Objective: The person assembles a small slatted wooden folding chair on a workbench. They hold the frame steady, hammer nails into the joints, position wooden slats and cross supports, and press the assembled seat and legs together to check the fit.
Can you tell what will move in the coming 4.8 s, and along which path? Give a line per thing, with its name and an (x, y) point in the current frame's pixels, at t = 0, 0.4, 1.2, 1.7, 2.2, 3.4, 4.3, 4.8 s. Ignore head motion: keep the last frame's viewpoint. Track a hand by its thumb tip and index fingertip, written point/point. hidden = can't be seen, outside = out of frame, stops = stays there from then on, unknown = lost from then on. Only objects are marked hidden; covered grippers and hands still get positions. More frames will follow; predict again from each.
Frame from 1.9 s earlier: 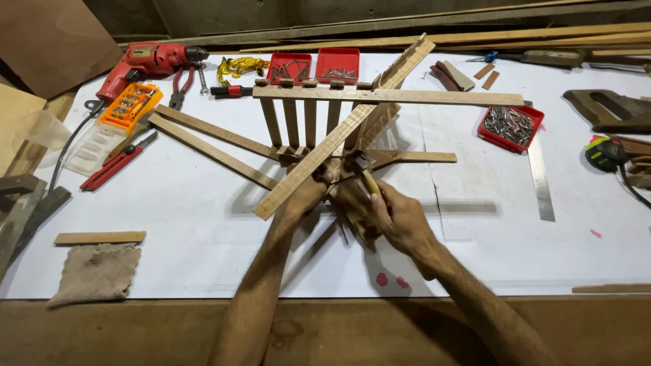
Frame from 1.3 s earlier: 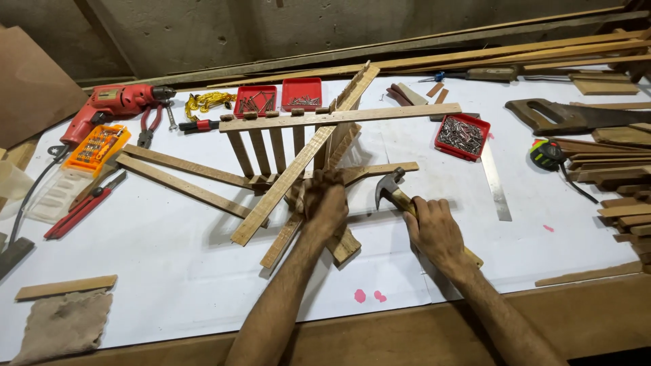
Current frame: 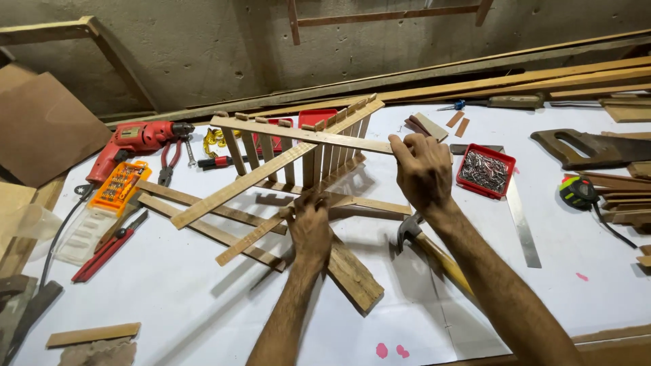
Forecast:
slatted wooden folding chair: (300, 171) (291, 148) (306, 137) (313, 158) (308, 181) (317, 176) (315, 171) (319, 169)
thick wooden block: (351, 272) (351, 272) (351, 272) (351, 272) (351, 260) (341, 222) stops
left hand: (323, 215)/(323, 216) (363, 185)/(351, 175) (347, 198)/(333, 173) (314, 222)/(315, 219) (304, 233)/(300, 215) (319, 237)/(310, 232) (312, 234)/(307, 224) (313, 232)/(304, 221)
right hand: (400, 147)/(394, 138) (403, 170)/(404, 154) (383, 162)/(408, 140) (367, 183)/(359, 183) (351, 208)/(352, 224) (358, 222)/(365, 204) (366, 208)/(364, 199) (367, 210)/(363, 198)

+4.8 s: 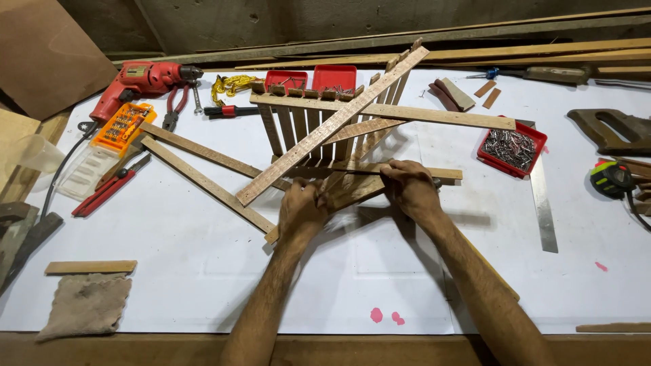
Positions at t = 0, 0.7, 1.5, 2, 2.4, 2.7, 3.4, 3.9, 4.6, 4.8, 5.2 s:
short wooden slat: (92, 267) (92, 267) (92, 267) (92, 267) (92, 267) (92, 267) (92, 267) (71, 264) (277, 213) (332, 193) (356, 179)
left hand: (326, 199)/(318, 186) (331, 204)/(321, 191) (462, 203)/(460, 192) (577, 235)/(581, 224) (478, 222)/(476, 210) (353, 227)/(347, 218) (111, 266)/(113, 250) (101, 264)/(105, 254) (278, 221)/(270, 206) (327, 204)/(330, 178) (345, 200)/(338, 193)
right hand: (385, 180)/(382, 167) (396, 187)/(387, 171) (490, 205)/(491, 196) (597, 243)/(596, 233) (503, 232)/(503, 216) (381, 234)/(377, 218) (162, 271)/(150, 257) (120, 262)/(118, 258) (287, 212)/(280, 199) (354, 196)/(342, 185) (382, 176)/(375, 165)

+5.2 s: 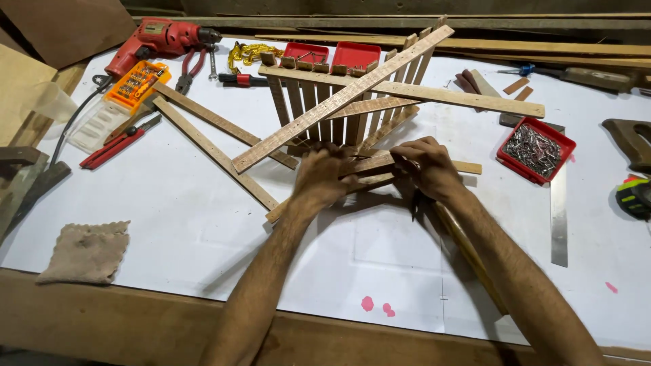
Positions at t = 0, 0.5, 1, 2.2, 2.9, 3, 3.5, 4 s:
left hand: (356, 184)/(350, 176) (335, 178)/(332, 169) (335, 175)/(333, 166) (341, 182)/(333, 168) (507, 181)/(503, 171) (528, 175)/(527, 164) (552, 151)/(551, 142) (560, 148)/(561, 137)
right hand: (398, 163)/(392, 151) (398, 167)/(395, 153) (400, 166)/(398, 154) (405, 171)/(405, 155) (531, 173)/(532, 165) (556, 170)/(557, 161) (559, 147)/(558, 139) (569, 140)/(572, 137)

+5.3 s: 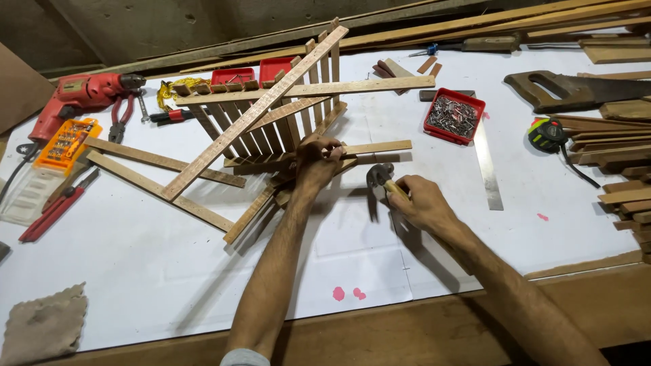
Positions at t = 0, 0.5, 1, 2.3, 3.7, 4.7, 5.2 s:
claw hammer with wooden handle: (417, 211) (401, 194) (381, 182) (370, 185) (392, 185) (468, 198) (472, 201)
short wooden slat: (293, 173) (305, 166) (302, 167) (300, 165) stops
left hand: (342, 149)/(339, 145) (343, 146)/(341, 141) (340, 147)/(338, 143) (330, 144)/(322, 136) (329, 146)/(328, 138) (436, 146)/(436, 140) (449, 106)/(449, 99)
right hand: (390, 195)/(395, 192) (372, 160)/(376, 160) (356, 149)/(359, 154) (344, 161)/(349, 154) (368, 165)/(379, 164) (453, 159)/(465, 154) (461, 106)/(462, 101)

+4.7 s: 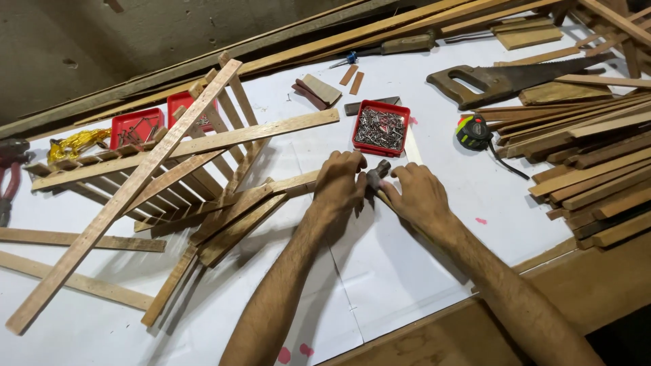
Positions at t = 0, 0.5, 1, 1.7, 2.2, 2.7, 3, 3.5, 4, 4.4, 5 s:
claw hammer with wooden handle: (409, 219) (413, 221) (413, 221) (413, 221) (421, 226) (386, 239) (305, 275) (270, 268) (266, 275) (259, 277) (218, 303)
small metal nail: hidden hidden hidden (394, 114) (373, 145) (258, 203) (167, 243) (177, 247) (190, 241) (186, 245) (184, 244)
left hand: (363, 175)/(361, 169) (371, 126)/(369, 119) (370, 122)/(369, 115) (393, 117)/(390, 114) (376, 147)/(373, 144) (258, 207)/(259, 202) (168, 242)/(168, 236) (179, 244)/(178, 239) (186, 248)/(191, 235) (185, 245)/(193, 242) (184, 246)/(192, 242)
right hand: (383, 185)/(394, 177) (384, 123)/(384, 117) (381, 116)/(386, 115) (396, 120)/(398, 116) (387, 217)/(398, 191) (349, 213)/(350, 207) (253, 253)/(254, 245) (229, 247)/(237, 252) (226, 254)/(230, 252) (222, 257)/(226, 251) (176, 272)/(181, 254)

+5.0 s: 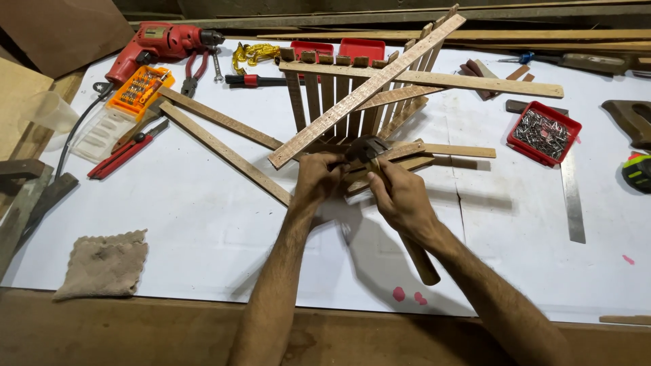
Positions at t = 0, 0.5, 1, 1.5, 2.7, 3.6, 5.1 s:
claw hammer with wooden handle: (401, 213) (403, 211) (397, 207) (398, 208) (472, 229) (465, 221) (465, 221)
long wooden slat: (226, 121) (226, 121) (226, 121) (226, 121) (226, 121) (229, 121) (165, 184)
long wooden slat: (226, 153) (226, 153) (226, 153) (226, 153) (226, 153) (228, 155) (149, 224)
left hand: (343, 164)/(349, 164) (341, 164)/(334, 159) (339, 171)/(335, 153) (343, 170)/(334, 153) (369, 178)/(363, 152) (239, 179)/(251, 166) (174, 230)/(189, 220)
right hand: (372, 175)/(373, 163) (371, 176)/(367, 175) (370, 174)/(367, 170) (363, 177)/(359, 177) (437, 215)/(446, 199) (292, 180)/(292, 163) (214, 215)/(221, 206)

